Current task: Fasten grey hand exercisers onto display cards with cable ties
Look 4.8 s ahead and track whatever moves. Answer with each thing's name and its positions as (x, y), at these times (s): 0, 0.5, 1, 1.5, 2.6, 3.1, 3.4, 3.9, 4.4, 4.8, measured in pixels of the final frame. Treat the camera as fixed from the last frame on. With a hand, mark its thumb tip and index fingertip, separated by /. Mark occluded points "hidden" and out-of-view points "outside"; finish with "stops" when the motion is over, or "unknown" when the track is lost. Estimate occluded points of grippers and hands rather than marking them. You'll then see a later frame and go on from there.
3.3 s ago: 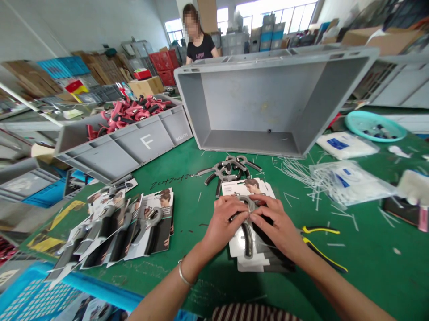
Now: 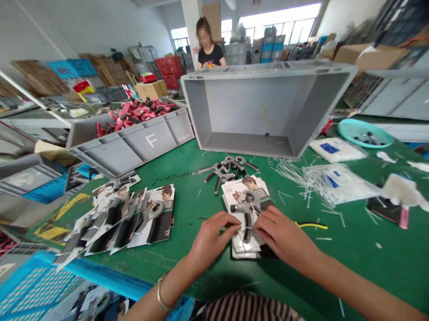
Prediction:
grey hand exerciser: (249, 212) (249, 211) (249, 211) (248, 212) (232, 211) (240, 209) (240, 208) (240, 208) (219, 181) (222, 181)
printed display card: (248, 218) (247, 217) (248, 218) (247, 218) (235, 217) (240, 211) (239, 211) (239, 210) (222, 179) (222, 178)
yellow and black cutting pliers: (305, 226) (305, 226) (305, 226) (305, 226) (300, 229) (274, 221) (271, 220) (267, 214) (260, 226) (247, 219)
white cable tie: (247, 228) (247, 228) (248, 229) (246, 229) hidden hidden hidden hidden (218, 201) (233, 204)
left hand: (240, 228)/(242, 230) (245, 231)/(247, 231) (246, 233)/(248, 232) (241, 228)/(241, 223) (220, 214)/(223, 213) (234, 216)/(231, 210) (232, 216)/(229, 212) (232, 216)/(230, 211) (210, 194)/(211, 188) (214, 203)/(210, 191)
right hand: (255, 227)/(258, 234) (252, 228)/(254, 234) (252, 230)/(253, 235) (250, 231)/(252, 233) (309, 241)/(305, 229) (282, 232)/(275, 215) (277, 227)/(270, 204) (271, 218)/(264, 208) (258, 231)/(251, 213) (243, 225)/(241, 211)

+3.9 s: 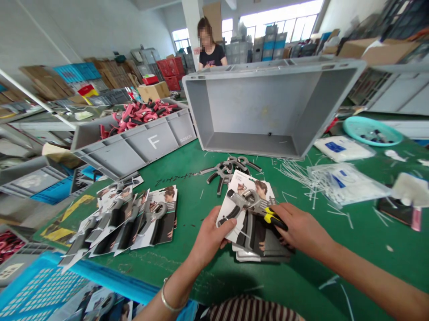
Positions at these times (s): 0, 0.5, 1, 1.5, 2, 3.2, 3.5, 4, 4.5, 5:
grey hand exerciser: (244, 210) (223, 182) (225, 183) (187, 185) (117, 212) stops
printed display card: (243, 212) (226, 180) (225, 179) (188, 184) (119, 218) stops
yellow and black cutting pliers: (272, 217) (266, 229) (252, 222) (292, 252) (313, 250) stops
printed display card: hidden (258, 218) (258, 218) (258, 218) (258, 218) (258, 218) (258, 218) (258, 218) (258, 218) (238, 217)
white cable tie: hidden hidden hidden hidden hidden (311, 189) (278, 234) (291, 247) (297, 246) (264, 210)
white cable tie: hidden (222, 203) (237, 206) hidden hidden hidden hidden hidden hidden hidden
left hand: (236, 219)/(234, 214) (214, 196)/(214, 190) (218, 206)/(213, 193) (167, 201)/(167, 198) (199, 199)/(199, 193) (220, 190)/(219, 185) (261, 236)/(266, 225) (270, 256)/(271, 262) (271, 261)/(276, 266) (224, 219)/(225, 214)
right hand: (277, 221)/(269, 211) (263, 234)/(256, 216) (248, 228)/(246, 213) (290, 255)/(284, 254) (299, 209)/(295, 205) (310, 182)/(305, 189) (295, 236)/(297, 240) (313, 286)/(288, 249) (285, 259)/(281, 263) (263, 209)/(263, 211)

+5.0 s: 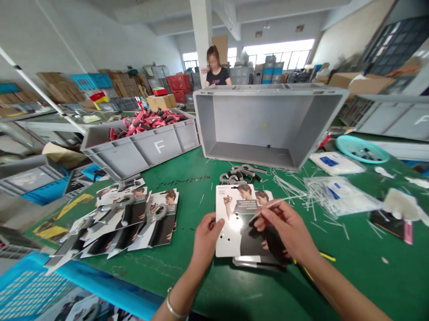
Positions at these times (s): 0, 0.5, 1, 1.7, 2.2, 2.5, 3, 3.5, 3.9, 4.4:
printed display card: (238, 220) (229, 226) (230, 226) (230, 223) (231, 221) (228, 221) (232, 225) (240, 220) (236, 227) (253, 243)
white cable tie: (264, 210) (241, 209) (232, 212) (235, 207) (232, 212) (230, 214) (243, 217) hidden hidden hidden
white cable tie: hidden hidden hidden hidden hidden hidden hidden hidden (305, 192) (265, 198)
left hand: (225, 220)/(226, 216) (210, 222)/(212, 218) (222, 235)/(222, 233) (223, 227)/(222, 229) (223, 225)/(222, 229) (223, 222)/(222, 220) (227, 226)/(224, 214) (234, 216)/(235, 211) (213, 215)/(214, 209) (224, 221)/(228, 212)
right hand: (263, 209)/(263, 212) (235, 210)/(233, 212) (232, 212)/(231, 215) (233, 211)/(232, 212) (237, 217)/(230, 216) (235, 219)/(229, 217) (255, 211)/(251, 213) (288, 190)/(291, 192) (312, 190)/(312, 193) (271, 202)/(272, 198)

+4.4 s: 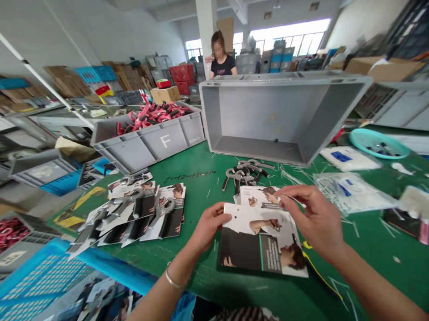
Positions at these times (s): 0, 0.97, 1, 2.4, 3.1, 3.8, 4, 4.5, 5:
printed display card: (261, 239) (266, 235) (268, 234) (271, 254) (269, 268) (270, 279) (270, 278) (247, 212) (259, 222)
white cable tie: (275, 195) (255, 200) (256, 199) (243, 218) (241, 230) (241, 243) (242, 247) (242, 226) (258, 240)
left hand: (232, 217)/(235, 208) (235, 203)/(242, 205) (234, 202)/(242, 206) (238, 234)/(246, 235) (242, 251)/(252, 257) (238, 249)/(236, 225) (234, 232)/(238, 229) (233, 223)/(229, 219) (226, 223)/(225, 214)
right hand: (282, 200)/(282, 196) (253, 203)/(254, 205) (254, 201)/(256, 203) (248, 218)/(245, 220) (246, 228)/(243, 230) (243, 246)/(244, 245) (242, 246)/(243, 245) (266, 166)/(264, 166) (265, 165)/(269, 170)

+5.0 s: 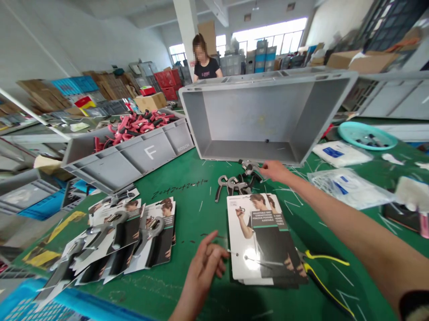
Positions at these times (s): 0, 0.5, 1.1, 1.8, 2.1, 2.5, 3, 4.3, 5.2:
grey hand exerciser: (252, 170) (256, 234) (258, 243) (258, 242) (258, 242) (256, 242) (256, 241) (250, 240) (255, 245)
left hand: (219, 247)/(218, 233) (235, 231)/(236, 219) (256, 227)/(258, 225) (254, 227)/(257, 226) (256, 229)/(259, 228) (255, 230)/(258, 229) (256, 233)/(259, 233) (240, 274)/(238, 268) (247, 266)/(251, 265)
right hand: (257, 170)/(263, 175) (271, 242)/(272, 245) (264, 239)/(261, 242) (261, 240)/(262, 246) (261, 240)/(260, 245) (259, 240)/(259, 245) (259, 237)/(258, 243) (263, 276)/(262, 279) (258, 265)/(261, 269)

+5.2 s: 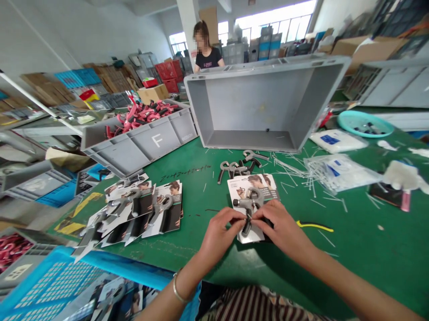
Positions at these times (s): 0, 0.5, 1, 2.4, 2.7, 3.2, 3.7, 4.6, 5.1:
yellow and black cutting pliers: (307, 226) (307, 226) (307, 226) (311, 222) (297, 217) (275, 211) (274, 210) (249, 209) (271, 250)
printed display card: (252, 209) (253, 208) (253, 209) (247, 209) (252, 208) (252, 209) (251, 209) (216, 167) (170, 187)
grey hand exerciser: (251, 207) (253, 206) (253, 207) (246, 206) (251, 205) (250, 204) (249, 205) (217, 170) (171, 184)
left hand: (244, 221)/(247, 221) (245, 223)/(249, 221) (245, 222)/(250, 224) (241, 214)/(237, 210) (248, 212)/(241, 207) (246, 212)/(240, 209) (243, 207)/(241, 208) (224, 189)/(219, 183) unknown
right hand: (253, 220)/(255, 224) (256, 222)/(258, 228) (248, 224)/(252, 226) (314, 228)/(309, 225) (296, 226)/(288, 217) (282, 218)/(273, 195) (280, 215)/(272, 209) (246, 219)/(245, 204) (264, 247)/(260, 244)

